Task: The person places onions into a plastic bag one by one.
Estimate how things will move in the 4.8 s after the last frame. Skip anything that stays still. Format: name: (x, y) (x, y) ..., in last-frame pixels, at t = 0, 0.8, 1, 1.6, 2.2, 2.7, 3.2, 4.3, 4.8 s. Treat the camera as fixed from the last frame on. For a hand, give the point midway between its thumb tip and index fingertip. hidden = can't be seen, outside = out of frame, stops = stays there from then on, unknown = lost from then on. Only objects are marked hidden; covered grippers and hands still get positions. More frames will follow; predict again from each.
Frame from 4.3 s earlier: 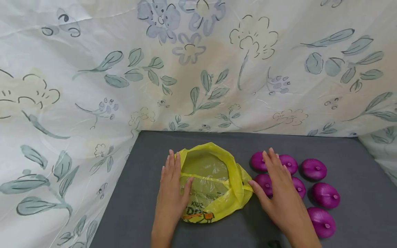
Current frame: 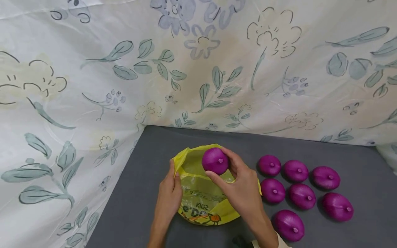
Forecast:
purple onion: (215, 161) (199, 163) (197, 163) (192, 163) (188, 164) stops
right hand: (216, 162) (196, 162) (194, 162) (190, 162) (188, 162) (201, 156) (258, 143) unknown

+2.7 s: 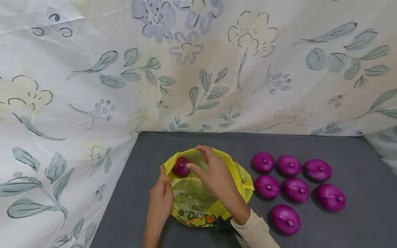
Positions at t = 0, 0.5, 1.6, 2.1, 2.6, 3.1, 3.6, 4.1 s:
right hand: (193, 157) (244, 138) unknown

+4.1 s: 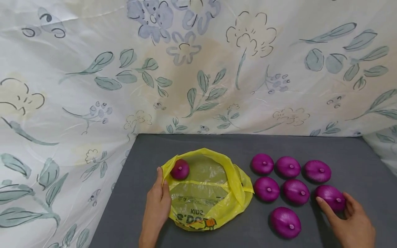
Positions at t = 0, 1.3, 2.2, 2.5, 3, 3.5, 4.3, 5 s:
purple onion: (330, 198) (338, 189) (312, 170) (307, 167) (285, 163) (267, 159) (244, 152) (223, 154)
right hand: (339, 199) (350, 185) (319, 166) (313, 163) (289, 159) (272, 153) (248, 149) (225, 153)

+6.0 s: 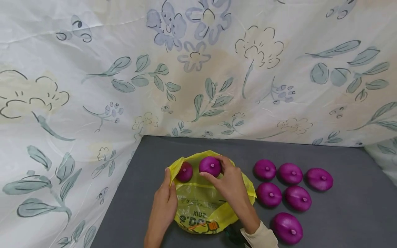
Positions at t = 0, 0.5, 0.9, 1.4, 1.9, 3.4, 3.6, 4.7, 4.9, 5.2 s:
right hand: (209, 166) (206, 166) (204, 166) (204, 167) (206, 168) (241, 141) (258, 137) (325, 142) (336, 146) (351, 151)

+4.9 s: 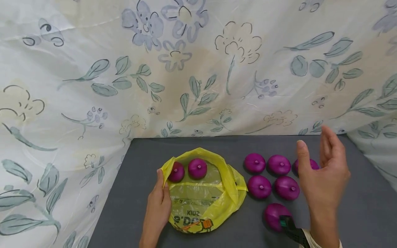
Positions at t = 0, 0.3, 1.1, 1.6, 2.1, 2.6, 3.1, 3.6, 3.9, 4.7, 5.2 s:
purple onion: (308, 166) (308, 166) (308, 166) (308, 166) (305, 167) (306, 167) (307, 170) (311, 167) (311, 162) (300, 154) (284, 154)
right hand: (316, 136) (330, 140) (330, 155) (319, 163) (313, 165) (313, 166) (315, 168) (319, 164) (320, 159) (308, 150) (291, 149)

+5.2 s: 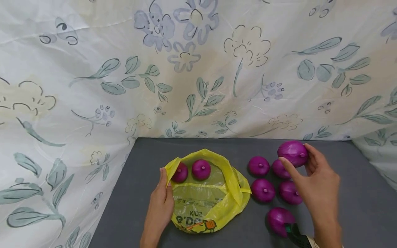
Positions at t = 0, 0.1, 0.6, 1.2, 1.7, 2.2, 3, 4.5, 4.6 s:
purple onion: (293, 154) (289, 153) (269, 156) (247, 155) (229, 160) (218, 170) stops
right hand: (297, 151) (293, 151) (272, 153) (250, 153) (232, 160) (218, 170) (218, 169) (222, 166) (224, 165)

